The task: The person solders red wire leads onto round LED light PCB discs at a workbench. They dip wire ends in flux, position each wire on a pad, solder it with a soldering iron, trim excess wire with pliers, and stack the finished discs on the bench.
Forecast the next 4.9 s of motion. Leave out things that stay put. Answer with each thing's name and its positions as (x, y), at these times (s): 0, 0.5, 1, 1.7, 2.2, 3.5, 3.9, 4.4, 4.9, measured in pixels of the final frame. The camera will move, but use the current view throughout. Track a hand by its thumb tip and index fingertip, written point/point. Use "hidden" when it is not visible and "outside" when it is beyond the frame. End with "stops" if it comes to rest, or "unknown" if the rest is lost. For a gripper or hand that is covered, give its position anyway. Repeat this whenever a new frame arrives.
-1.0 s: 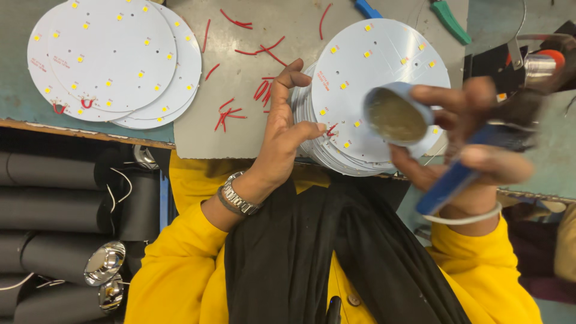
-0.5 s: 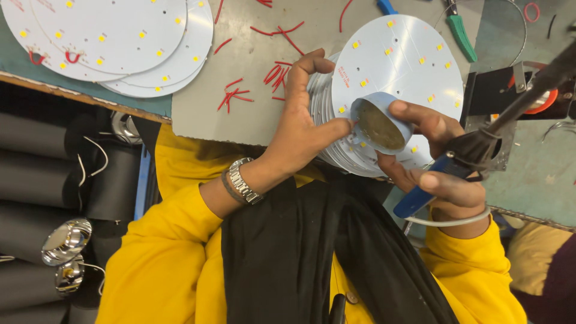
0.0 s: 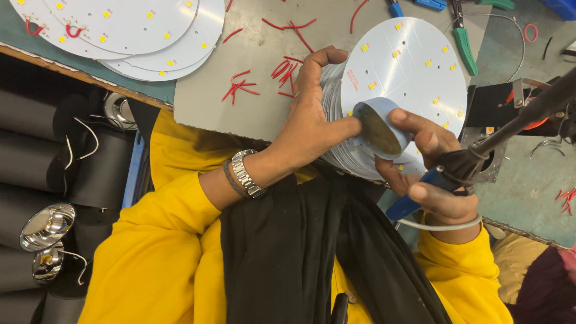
small round flux cup: (383, 128) (521, 138) (459, 144) stops
blue-handled soldering iron: (464, 167) (529, 211) (486, 182) (464, 145) (464, 183) (467, 169) (489, 165) (495, 165) (525, 106)
round white LED disc: (405, 92) (404, 97) (409, 102) (409, 104) (412, 119) (410, 116) (409, 115) (408, 114) (404, 114)
short red wire lead: (351, 134) (355, 135) (355, 132) (351, 138) (352, 108) (347, 101) stops
left hand: (354, 123)/(339, 53) (353, 130)/(336, 64) (344, 154)/(356, 136) (343, 139)/(353, 129) (342, 110)/(354, 98) (341, 100)/(337, 98) (340, 99)/(332, 98) (338, 95)/(329, 96) (339, 95)/(328, 95)
right hand: (412, 186)/(424, 138) (479, 150)/(529, 150) (439, 157)/(495, 169) (378, 180)/(436, 146) (373, 192)/(433, 180) (369, 191)/(442, 178) (387, 189)/(459, 176) (406, 180)/(471, 175) (552, 231)/(517, 195)

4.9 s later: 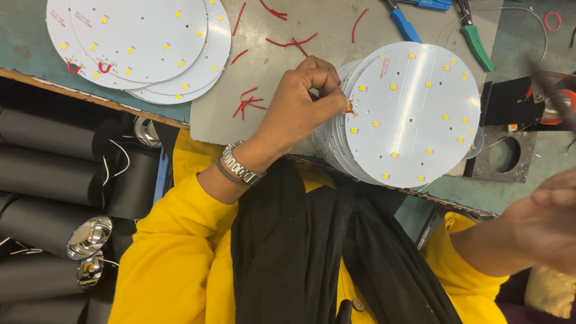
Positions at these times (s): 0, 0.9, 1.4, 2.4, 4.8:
blue-handled soldering iron: (553, 99) (464, 118) (472, 119) (495, 127) hidden
right hand: outside/(553, 196) (468, 111)/(482, 114) (491, 109)/(499, 114) (536, 134)/(523, 132) unknown

